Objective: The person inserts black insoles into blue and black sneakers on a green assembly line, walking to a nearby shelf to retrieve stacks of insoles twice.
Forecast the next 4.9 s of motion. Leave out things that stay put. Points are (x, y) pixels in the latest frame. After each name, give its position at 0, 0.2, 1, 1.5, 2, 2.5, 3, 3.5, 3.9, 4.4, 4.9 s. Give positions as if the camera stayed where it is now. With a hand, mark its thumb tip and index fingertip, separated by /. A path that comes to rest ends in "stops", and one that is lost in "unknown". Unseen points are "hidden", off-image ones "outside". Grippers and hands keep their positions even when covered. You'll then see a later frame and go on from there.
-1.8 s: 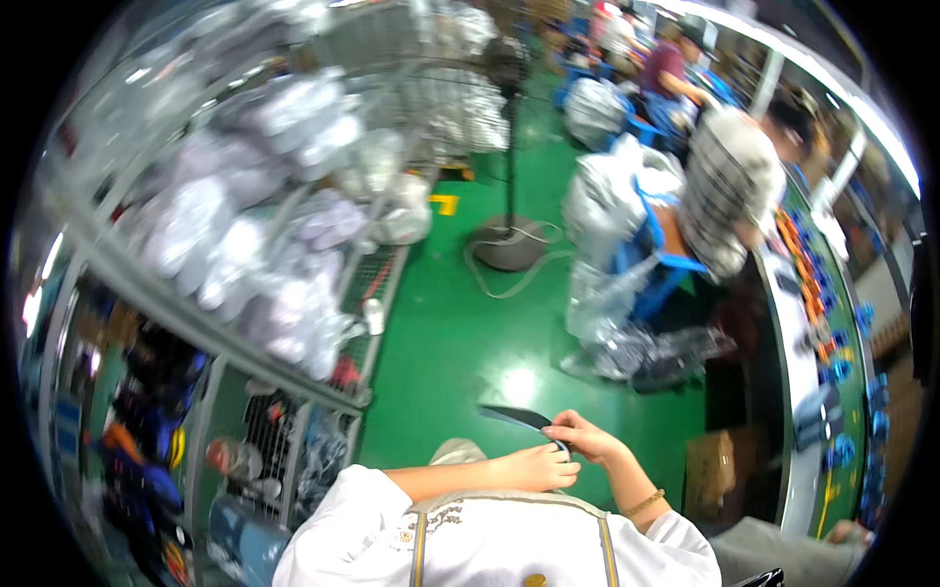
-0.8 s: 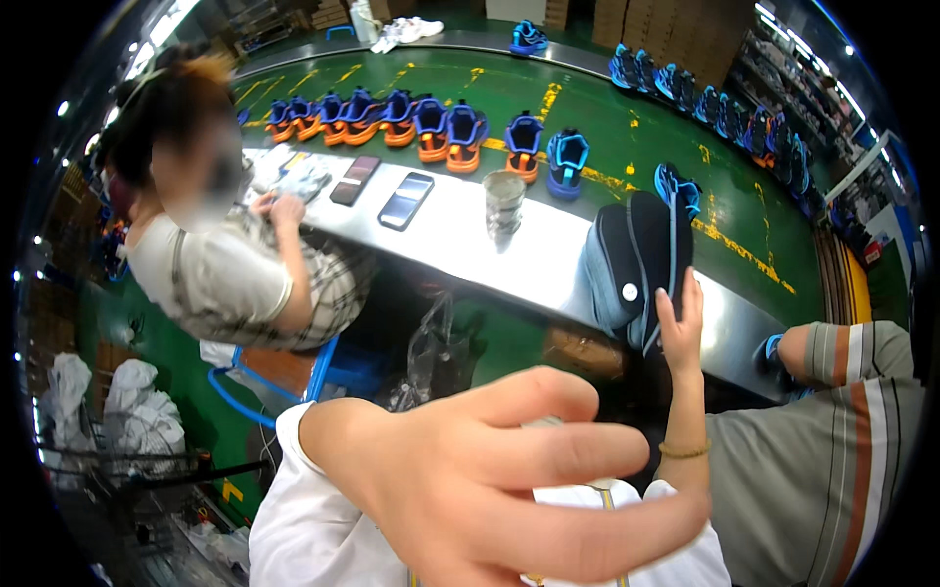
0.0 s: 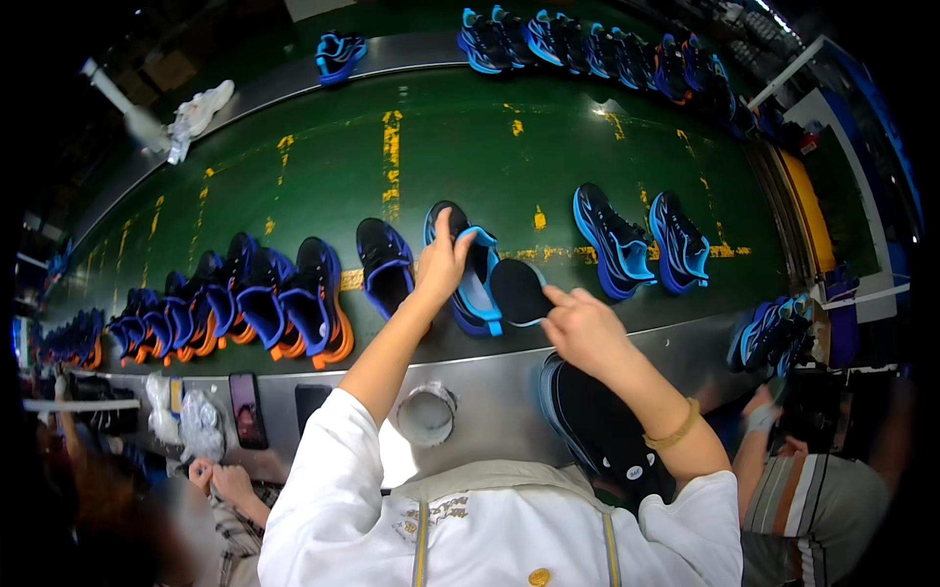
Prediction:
black and blue sneaker: (467, 271) (483, 283) (483, 274) (483, 272) (487, 276) (486, 278) (487, 274) (477, 279) (489, 280) (480, 272) (480, 272)
black insole with blue underside: (519, 291) (492, 290) (494, 276) (495, 281) (500, 283) (498, 289) (508, 297) (497, 306) (497, 291) stops
left hand: (465, 238)/(446, 217) (474, 237)/(470, 254) (476, 237)/(473, 247) (478, 240)/(475, 251) (480, 246)/(476, 259) (479, 248)/(478, 258) (488, 264)/(478, 239) (479, 292)/(468, 276) (466, 258)/(461, 245) (456, 199)/(452, 203) (618, 243)/(617, 212)
right hand: (548, 326)/(556, 326) (511, 309)/(514, 306) (496, 300)/(498, 298) (511, 299)/(511, 298) (501, 305)/(502, 305) (511, 320)/(510, 310) (513, 339)/(521, 328) (520, 370)/(518, 358) (636, 402)/(642, 376) (653, 445)/(673, 408) (652, 455)/(677, 417)

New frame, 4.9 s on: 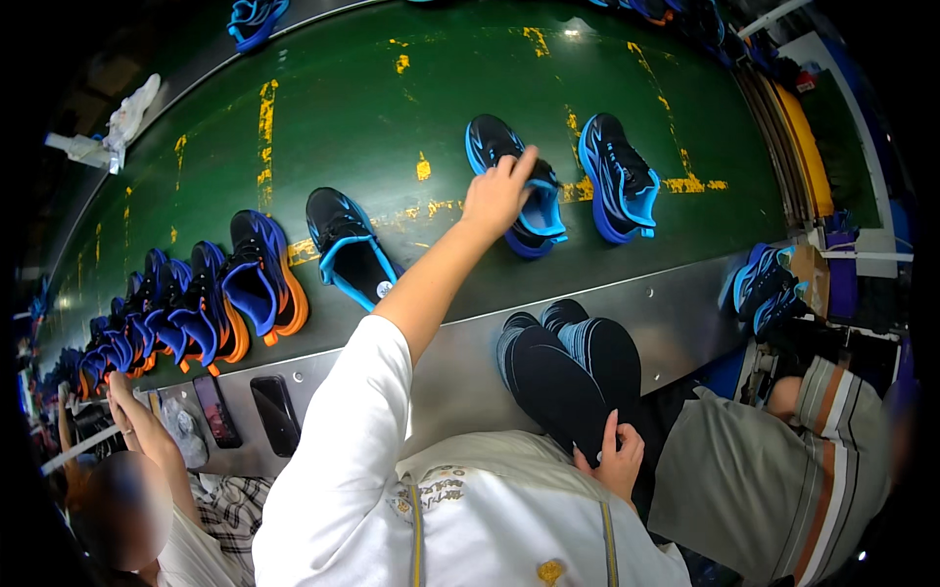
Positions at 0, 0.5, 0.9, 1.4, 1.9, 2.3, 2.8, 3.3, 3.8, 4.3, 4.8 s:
black and blue sneaker: (517, 183) (467, 209) (470, 214) (464, 214) (461, 219) (467, 216) (471, 215) stops
black insole with blue underside: (562, 396) (589, 288) (483, 223) (476, 221) (475, 228) (484, 225) (502, 229) (488, 221) stops
left hand: (533, 190)/(528, 151) (457, 169)/(447, 155) (455, 174)/(458, 173) (457, 180)/(457, 176) (467, 186)/(450, 176) (475, 199)/(459, 185) (469, 194)/(454, 180) (475, 197)/(460, 183) (473, 198)/(463, 191) (476, 197)/(466, 186) (479, 201)/(470, 188)
right hand: (581, 454)/(612, 414) (612, 328)/(611, 318) (494, 250)/(498, 251) (486, 236)/(491, 233) (488, 243)/(491, 243) (499, 242)/(505, 239) (512, 256)/(522, 241) (496, 238)/(498, 230) (505, 248)/(505, 244) (494, 238)/(495, 234) (498, 244)/(500, 243)

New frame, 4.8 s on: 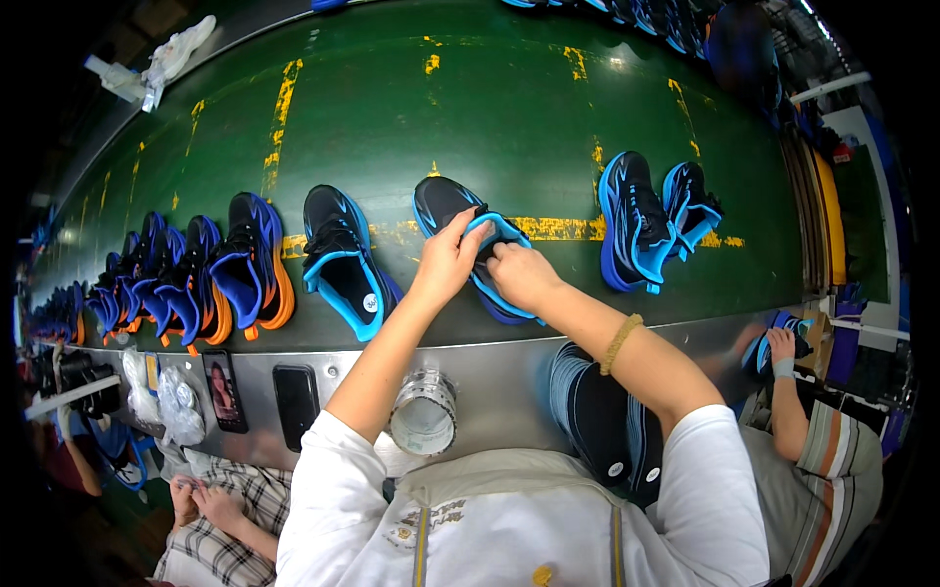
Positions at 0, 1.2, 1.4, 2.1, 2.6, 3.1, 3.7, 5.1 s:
black and blue sneaker: (473, 247) (486, 240) (488, 239) (489, 236) (489, 237) (485, 237) (474, 248) (469, 251)
black insole with blue underside: (489, 252) hidden hidden hidden hidden (511, 267) (495, 268) (477, 265)
left hand: (482, 228)/(475, 211) (510, 235)/(500, 210) (513, 250)/(509, 217) (514, 243)/(518, 214) (511, 238)/(515, 209) (480, 211)/(465, 191) (464, 243)/(453, 230) (439, 233)/(426, 220)
right hand: (495, 274)/(498, 273) (485, 274)/(477, 260) (488, 276)/(481, 263) (484, 263)/(479, 254) (483, 256)/(478, 248) (516, 314)/(535, 298) (545, 334)/(543, 306) (721, 245)/(733, 226)

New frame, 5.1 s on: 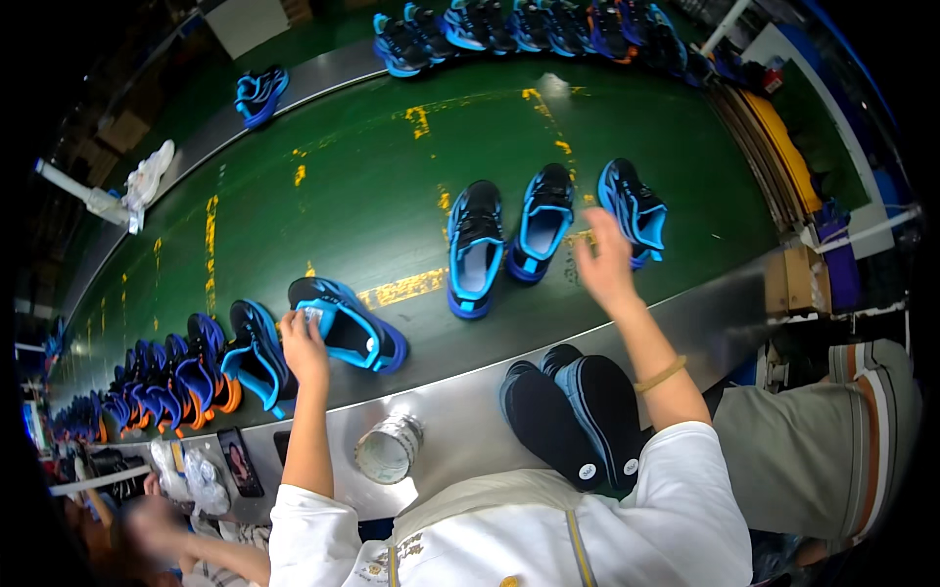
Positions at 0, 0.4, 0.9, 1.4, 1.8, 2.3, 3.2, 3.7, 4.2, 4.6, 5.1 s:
black and blue sneaker: (347, 324) (339, 326) (225, 359) stops
black and blue sneaker: (632, 210) (640, 210) (530, 201) stops
black insole with blue underside: (350, 335) (336, 337) (226, 360) stops
left hand: (315, 317)/(304, 309) (309, 316)/(301, 321) (344, 402)/(339, 411) (414, 451)/(413, 427) (636, 531)/(651, 531) outside unknown
right hand: (579, 239)/(586, 214) (650, 192)/(654, 189) (657, 195)/(663, 195) (664, 460)/(668, 453) (582, 561)/(584, 555) outside unknown

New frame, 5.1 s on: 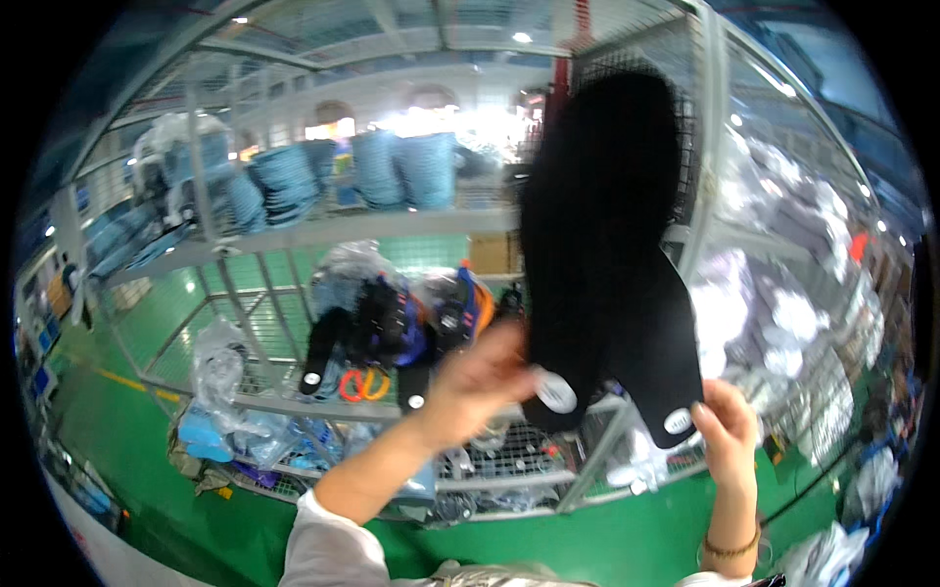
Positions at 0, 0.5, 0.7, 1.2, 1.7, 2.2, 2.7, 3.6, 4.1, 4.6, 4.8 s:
stack of black insoles: (587, 249) (582, 560) (585, 554) hidden hidden hidden hidden hidden hidden hidden hidden
stack of black insoles: (654, 345) outside outside hidden hidden hidden hidden hidden hidden hidden hidden
left hand: (538, 381)/(547, 333) (575, 559)/(568, 555) (587, 551)/(586, 545) unknown
right hand: (692, 416)/(696, 382) outside outside unknown

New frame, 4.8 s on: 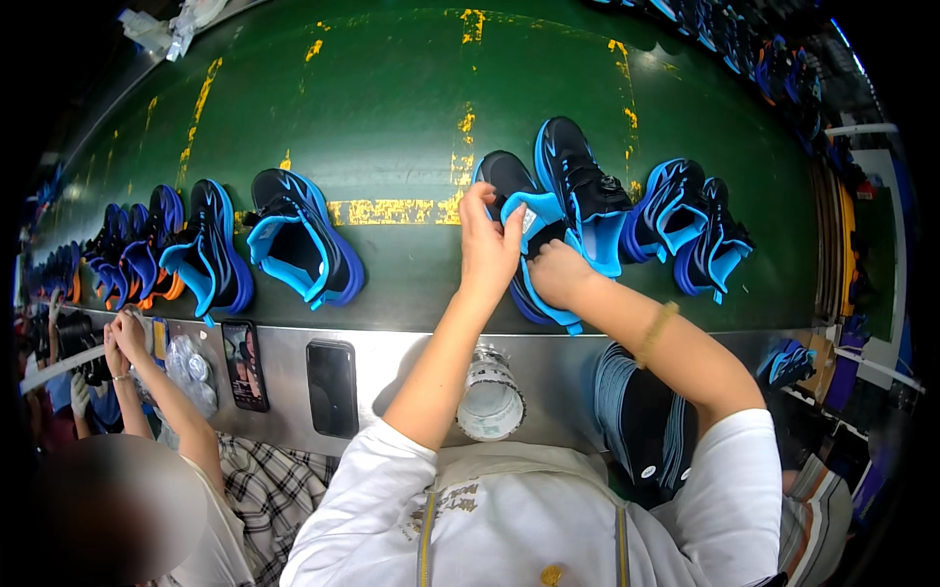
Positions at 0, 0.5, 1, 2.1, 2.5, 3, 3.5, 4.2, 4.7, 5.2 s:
black and blue sneaker: (526, 238) (526, 239) (487, 214) (478, 202) stops
black and blue sneaker: (583, 194) (583, 194) (583, 194) (571, 223) (580, 222) (570, 220) (565, 219) (574, 222) (577, 231) (602, 241)
black insole with blue underside: (543, 242) (545, 280) (494, 235) (476, 243) (476, 243) (476, 243) (476, 243) (476, 243) (476, 243) hidden
black insole with blue underside: hidden hidden hidden (603, 257) (595, 237) (584, 234) (575, 236) (600, 252) stops
left hand: (514, 207)/(495, 190) (536, 255)/(525, 226) (471, 166)/(465, 158) (576, 183)/(560, 191) (589, 187)/(568, 191) (577, 186)/(562, 201) (569, 189)/(559, 199) (579, 223)/(575, 196) (555, 216)/(562, 202) (678, 173)/(665, 160)
right hand: (537, 281)/(539, 274) (554, 344)/(564, 333) (635, 383)/(651, 358) (594, 283)/(594, 283) (592, 256)/(592, 252) (584, 249)/(584, 246) (579, 257)/(580, 254) (606, 302)/(614, 279) (642, 394)/(660, 357) (672, 451)/(695, 438)

